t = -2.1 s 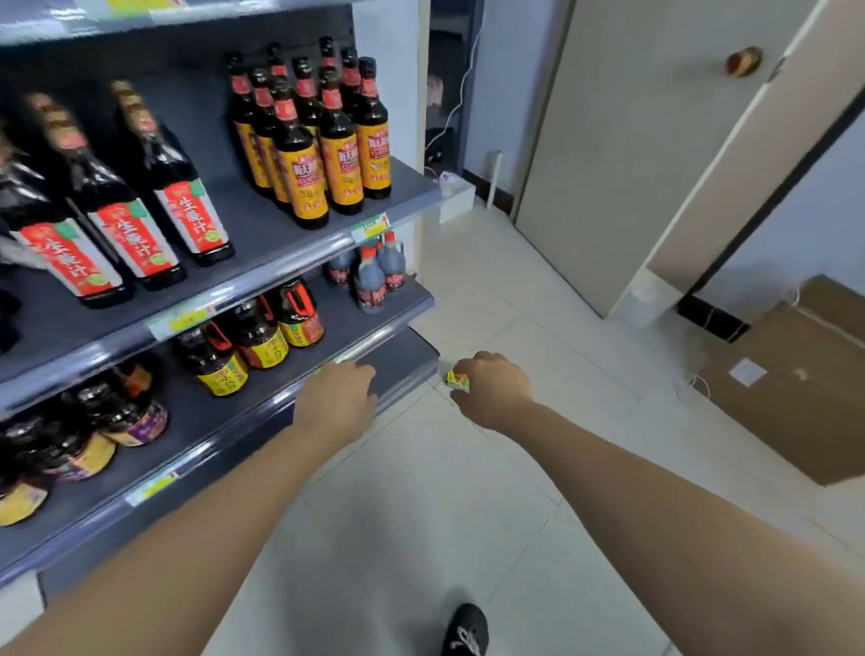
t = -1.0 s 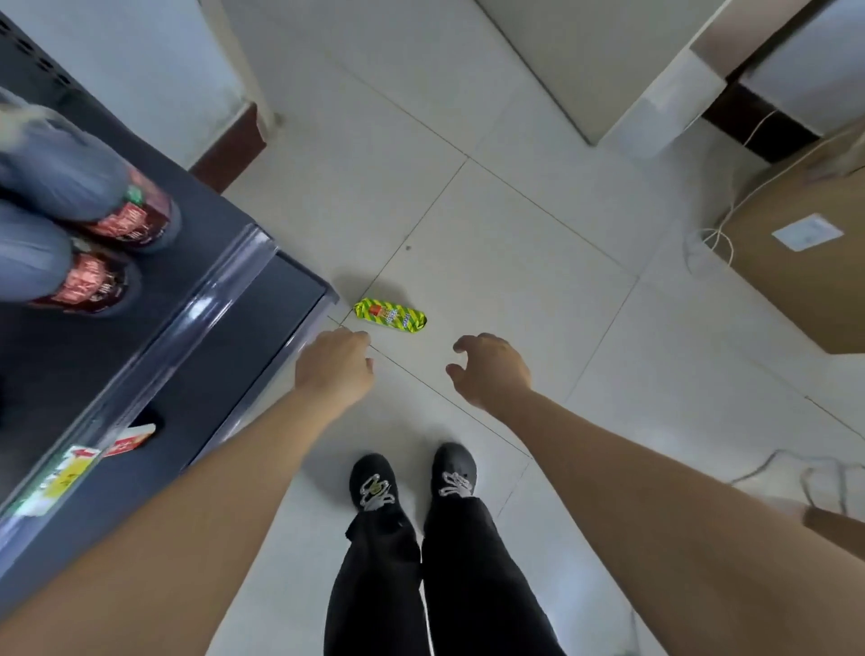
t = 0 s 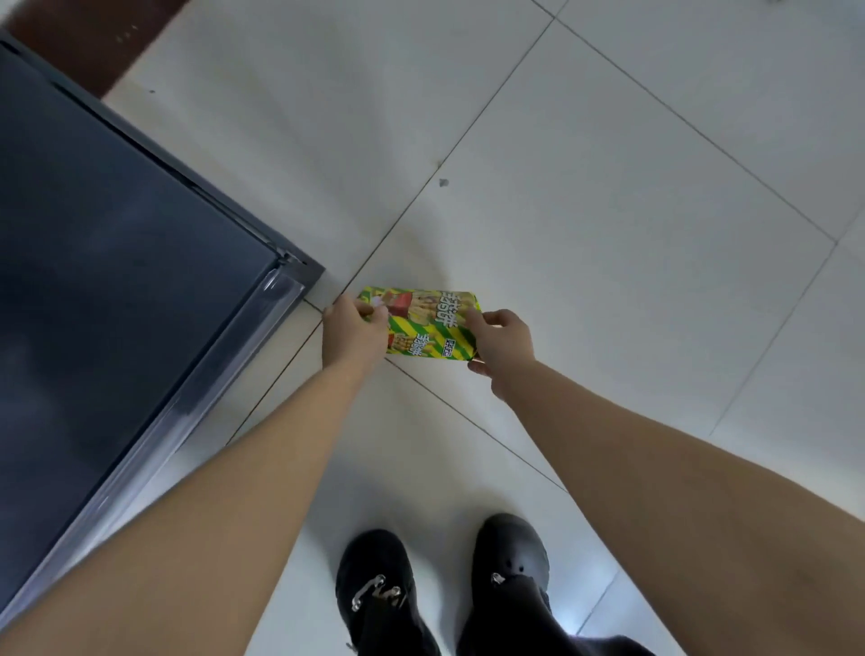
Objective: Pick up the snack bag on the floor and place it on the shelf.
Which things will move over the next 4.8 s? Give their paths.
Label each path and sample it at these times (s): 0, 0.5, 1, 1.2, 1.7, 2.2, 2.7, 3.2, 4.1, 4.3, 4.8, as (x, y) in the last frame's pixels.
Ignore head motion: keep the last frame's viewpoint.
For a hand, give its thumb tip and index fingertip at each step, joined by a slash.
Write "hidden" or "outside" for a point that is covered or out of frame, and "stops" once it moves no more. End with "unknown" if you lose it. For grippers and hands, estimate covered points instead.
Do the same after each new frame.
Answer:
green and yellow striped snack bag: (420, 323) (440, 341) hidden hidden hidden hidden hidden hidden hidden hidden hidden
left hand: (380, 299)/(371, 310) (347, 407)/(273, 261) unknown
right hand: (466, 307)/(471, 324) (606, 334)/(613, 314) unknown

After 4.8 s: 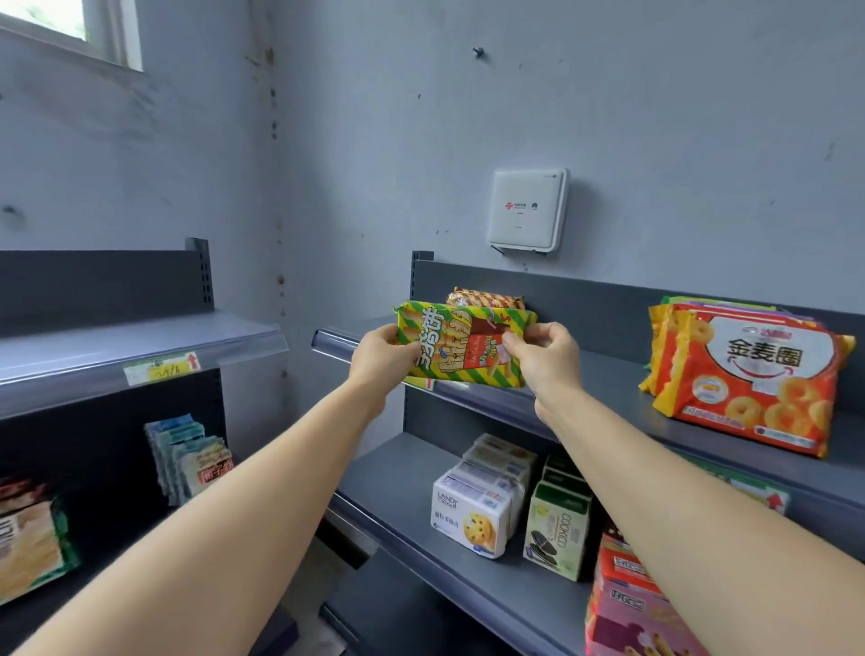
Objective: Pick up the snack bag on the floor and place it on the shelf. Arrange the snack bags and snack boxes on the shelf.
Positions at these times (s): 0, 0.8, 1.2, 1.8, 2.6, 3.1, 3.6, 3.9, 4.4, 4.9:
green and yellow striped snack bag: (464, 344) (453, 320) (459, 323) stops
row of ring biscuit bags with red-orange front: (750, 379) (750, 379) (750, 379) (750, 379) (750, 379) (750, 379) (750, 379) (750, 379) (750, 379) (724, 372)
left hand: (417, 342)/(422, 336) (423, 314)/(425, 312) (432, 320)/(429, 310) (440, 308)/(450, 312) (430, 262)/(450, 297) (444, 265)/(460, 298) (455, 259)/(457, 273) (495, 237)/(502, 256) (627, 276)/(630, 302) (683, 288)/(710, 330)
right hand: (506, 329)/(522, 328) (482, 315)/(494, 313) (486, 320)/(499, 315) (458, 332)/(484, 320) (514, 285)/(496, 309) (513, 282)/(486, 302) (519, 260)/(531, 286) (568, 233)/(575, 263) (832, 243)/(809, 287) (823, 319)/(752, 341)

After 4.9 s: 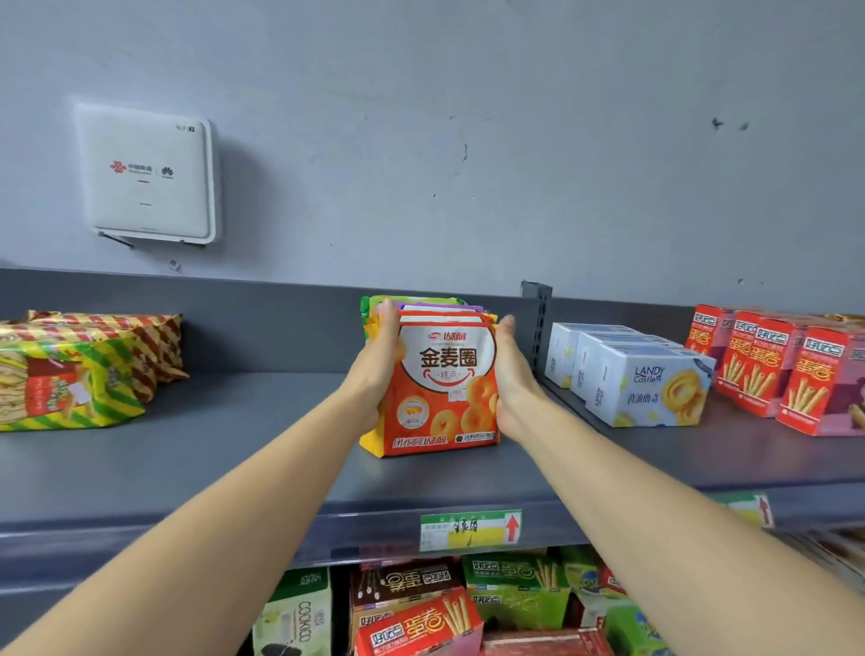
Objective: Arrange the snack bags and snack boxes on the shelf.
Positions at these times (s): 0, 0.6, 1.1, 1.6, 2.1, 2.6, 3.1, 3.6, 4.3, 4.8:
left hand: (390, 295)/(418, 335) (348, 313)/(387, 341) (334, 299)/(396, 330) (344, 294)/(403, 328) (340, 273)/(351, 312) (456, 212)/(443, 225) (599, 314)/(585, 322) (591, 344)/(614, 353) (576, 348)/(597, 358) (586, 337)/(600, 344)
right hand: (505, 315)/(454, 342) (517, 310)/(462, 342) (513, 303)/(454, 337) (487, 302)/(423, 325) (506, 294)/(475, 325) (661, 249)/(614, 283) (736, 314)/(692, 338) (688, 332)/(644, 351) (680, 319)/(630, 346) (691, 310)/(638, 341)

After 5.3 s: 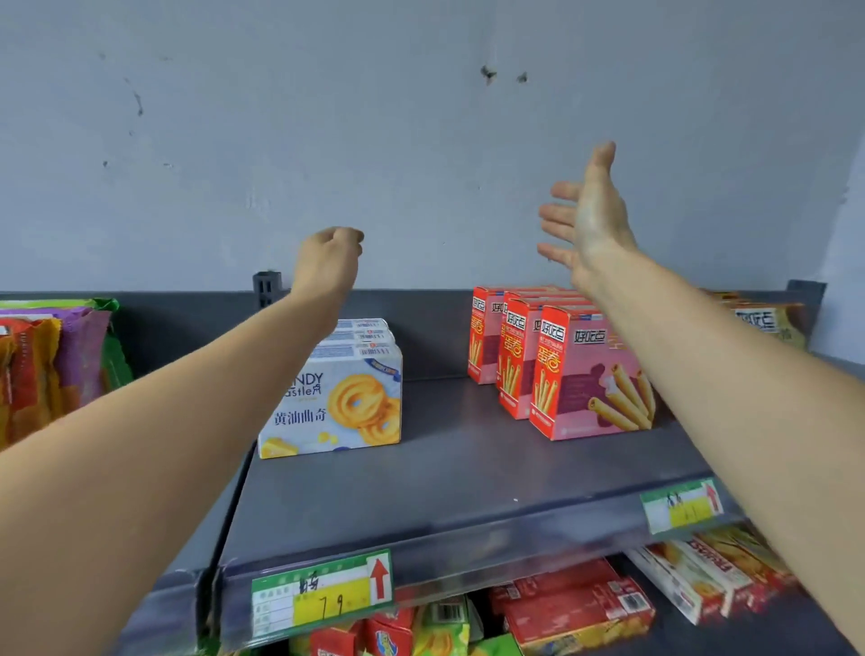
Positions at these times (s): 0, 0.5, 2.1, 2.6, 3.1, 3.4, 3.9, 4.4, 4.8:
row of pink egg roll boxes: (595, 372) (615, 367) hidden (603, 369) stops
row of gold walnut cookie bags: (764, 322) (764, 322) (764, 322) (764, 322) (764, 322) (764, 322) (764, 322) (794, 353) (785, 353)
left hand: (348, 237)/(366, 234) (505, 299)/(532, 315) unknown
right hand: (603, 147)/(548, 188) (697, 265)/(634, 301) unknown

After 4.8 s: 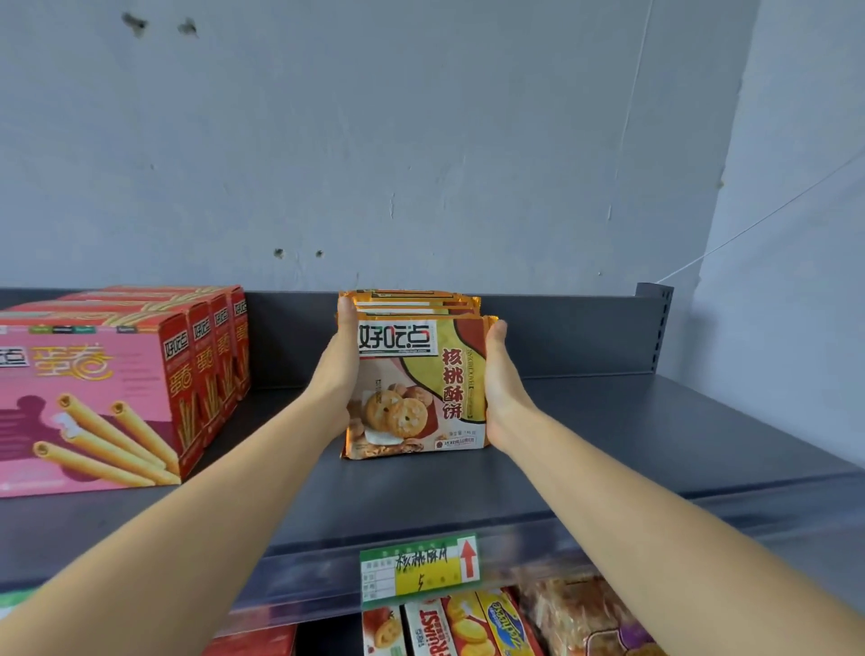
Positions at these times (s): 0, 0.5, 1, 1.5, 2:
left hand: (347, 292)/(397, 325) (337, 324)/(375, 346) (353, 325)/(379, 340) (324, 313)/(376, 343) (340, 320)/(386, 348)
right hand: (497, 322)/(440, 351) (502, 314)/(446, 343) (492, 313)/(449, 339) (513, 323)/(473, 351) (485, 342)/(454, 367)

